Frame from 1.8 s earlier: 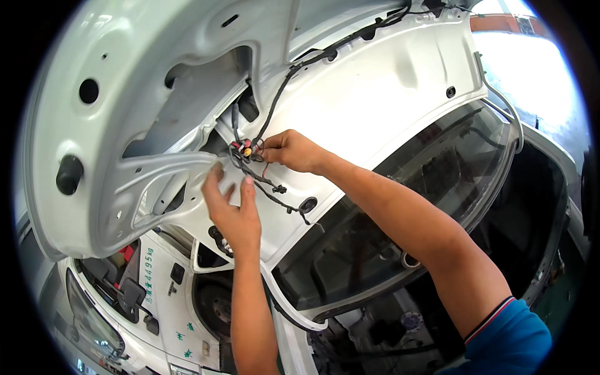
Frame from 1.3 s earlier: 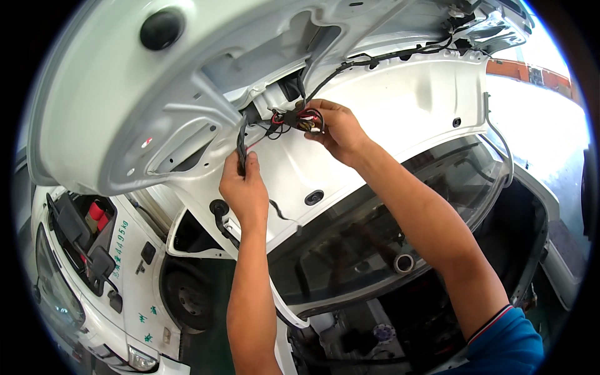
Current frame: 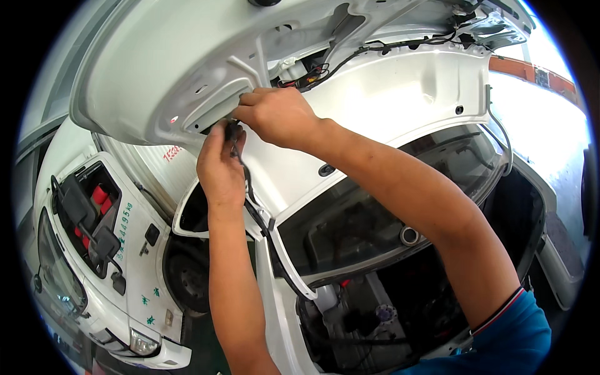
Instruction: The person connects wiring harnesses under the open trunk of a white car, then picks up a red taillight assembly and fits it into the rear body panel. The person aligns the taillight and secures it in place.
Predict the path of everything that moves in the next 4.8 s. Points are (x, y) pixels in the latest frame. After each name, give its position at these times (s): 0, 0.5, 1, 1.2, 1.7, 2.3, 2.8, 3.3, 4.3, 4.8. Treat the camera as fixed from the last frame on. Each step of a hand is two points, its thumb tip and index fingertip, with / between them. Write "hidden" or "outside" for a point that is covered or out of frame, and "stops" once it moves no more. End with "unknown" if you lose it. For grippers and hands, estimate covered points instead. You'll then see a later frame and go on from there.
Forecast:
black wiring harness with colored connectors: (287, 85) (288, 87) (289, 87) (285, 88) (284, 89) (281, 91) (285, 90) (281, 93) (316, 156) (316, 156)
left hand: (225, 129)/(227, 119) (226, 126)/(223, 117) (211, 114)/(212, 112) (206, 108)/(214, 105) (220, 105)/(224, 102) (211, 116)/(216, 113) (208, 112)/(213, 110) (212, 105)/(214, 104) (383, 331)/(380, 325) outside/(385, 373)
right hand: (255, 119)/(246, 117) (277, 131)/(276, 128) (269, 118)/(266, 101) (268, 120)/(262, 100) (257, 129)/(250, 107) (324, 98)/(323, 100) (322, 70)/(318, 80) (332, 141)/(328, 147) (431, 333)/(430, 334) (416, 342)/(416, 339)

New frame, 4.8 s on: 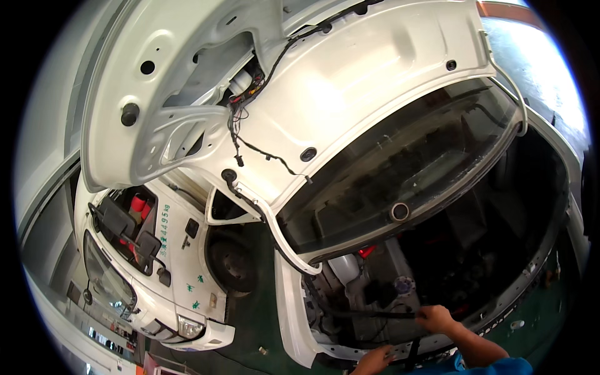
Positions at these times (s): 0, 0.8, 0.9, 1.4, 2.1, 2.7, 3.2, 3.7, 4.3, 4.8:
red taillight assembly with clear stripe: (367, 251) (367, 251) (367, 251) (367, 251) (367, 251) (362, 240) (359, 238) (377, 251) (441, 337) outside
left hand: (392, 358)/(390, 349) outside outside outside (385, 334)/(387, 328) (348, 247)/(343, 254) (349, 241)/(346, 243) (362, 259)/(363, 260) (407, 357)/(406, 343) outside
right hand: (416, 322)/(418, 318) (412, 357)/(413, 351) (399, 364)/(402, 357) outside (433, 326)/(438, 322) (432, 336)/(438, 334) (431, 338)/(438, 334) (430, 335)/(437, 333) (489, 316)/(474, 313) (493, 340)/(481, 335)

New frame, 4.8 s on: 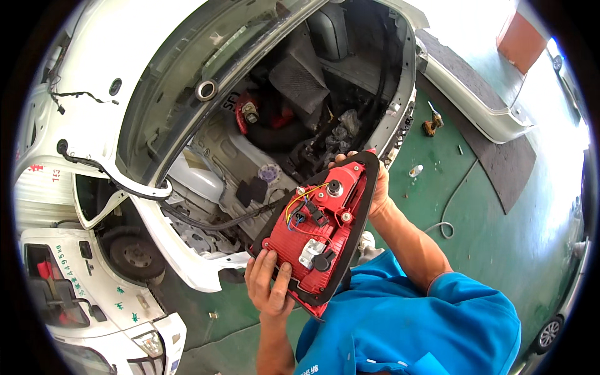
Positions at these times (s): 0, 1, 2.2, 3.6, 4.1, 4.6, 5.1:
red taillight assembly with clear stripe: (317, 230) (277, 244) (282, 245) (284, 257) (279, 254) (158, 261) (144, 288)
white car trunk lid: (94, 52) (94, 52) (94, 52) (94, 52) (94, 52) (94, 52) (109, 10)
left hand: (294, 273)/(288, 263) (263, 280)/(250, 271) (256, 283)/(245, 271) (268, 288)/(255, 280) (259, 286)/(245, 273) (165, 305)/(151, 274) (157, 322)/(151, 299)
right hand: (373, 156)/(351, 155) (330, 168)/(311, 167) (329, 165)/(299, 174) (343, 190)/(319, 178) (344, 182)/(308, 173) (170, 202)/(162, 138) unknown

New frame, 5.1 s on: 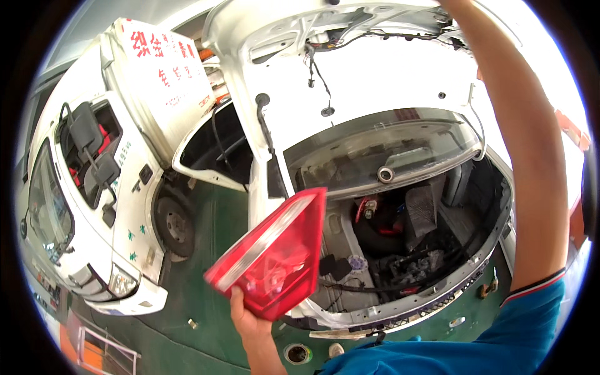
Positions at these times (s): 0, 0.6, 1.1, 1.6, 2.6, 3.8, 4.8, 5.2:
red taillight assembly with clear stripe: (276, 257) (101, 262) (51, 186) (95, 223) (232, 314) (314, 265) (333, 267) (320, 264)
white car trunk lid: (361, 52) (411, 55) (455, 105) (462, 167) (471, 181) (411, 120) stops
left hand: (231, 289)/(238, 269) (124, 317)/(123, 295) (87, 258)/(66, 252) (147, 257)/(125, 237) (200, 307)/(203, 252) (203, 303)/(223, 266) (224, 314)/(222, 284) (212, 313)/(227, 281)
right hand: outside (465, 85)/(483, 54) (482, 286)/(500, 248) (463, 307)/(484, 264) (431, 311)/(444, 261) (492, 289)/(432, 196) (444, 288)/(414, 189) (440, 236)/(416, 192)

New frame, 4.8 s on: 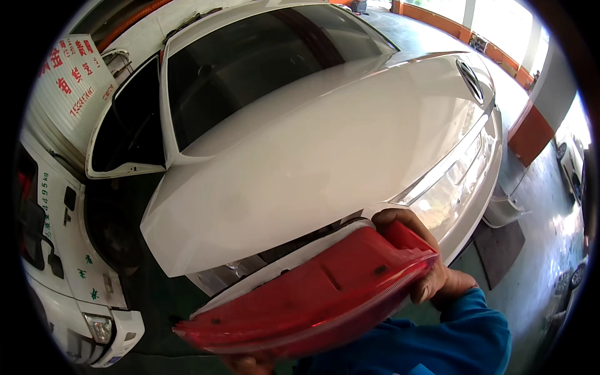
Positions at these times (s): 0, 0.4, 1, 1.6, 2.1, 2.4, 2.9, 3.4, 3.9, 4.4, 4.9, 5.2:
red taillight assembly with clear stripe: (317, 295) (305, 297) (283, 298) (284, 281) (301, 269) (313, 259) (428, 135) (219, 170) (145, 116) (72, 128) (68, 126) (64, 120)
white car trunk lid: (394, 145) (394, 145) (394, 145) (306, 150) (305, 126) (294, 105) (266, 42) (412, 267) (363, 128) (289, 58) (280, 53) (271, 51)
left hand: (238, 355)/(213, 324) (231, 362)/(215, 320) (236, 353)/(219, 320) (237, 335)/(212, 309) (249, 331)/(226, 291) (252, 334)/(232, 289) (169, 280)/(150, 241) (122, 197)/(90, 202) (112, 154)/(84, 140) (106, 125)/(97, 115) (104, 126)/(101, 117) (101, 124)/(99, 115)
right hand: (421, 314)/(378, 213) (415, 277)/(374, 201) (418, 255)/(377, 192) (435, 236)/(394, 188) (447, 207)/(408, 167) (441, 170)/(403, 137) (450, 40)/(400, 47) outside outside outside outside outside

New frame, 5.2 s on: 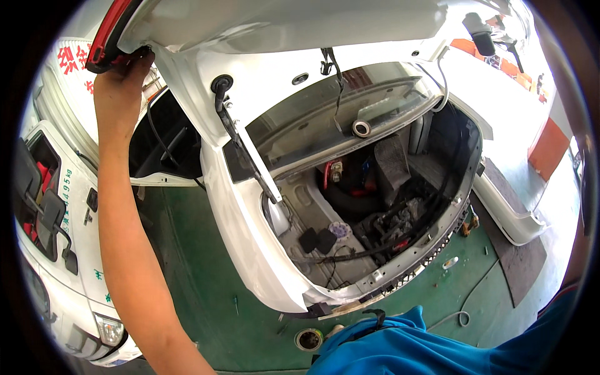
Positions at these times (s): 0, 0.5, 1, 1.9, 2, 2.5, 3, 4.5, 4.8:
red taillight assembly with clear stripe: (112, 33) (112, 34) (111, 28) outside outside (141, 24) (114, 29) outside outside
white car trunk lid: (323, 23) (317, 23) (320, 19) (337, 14) (337, 10) (318, 22) (300, 40) (342, 20) (356, 24)
left hand: (146, 56)/(144, 54) (145, 56)/(143, 50) (140, 57)/(139, 52) (145, 60)/(135, 34) (144, 62)/(134, 28) (149, 50)/(135, 36) (146, 50)/(137, 45) (151, 60)/(141, 23) (145, 62)/(142, 20)

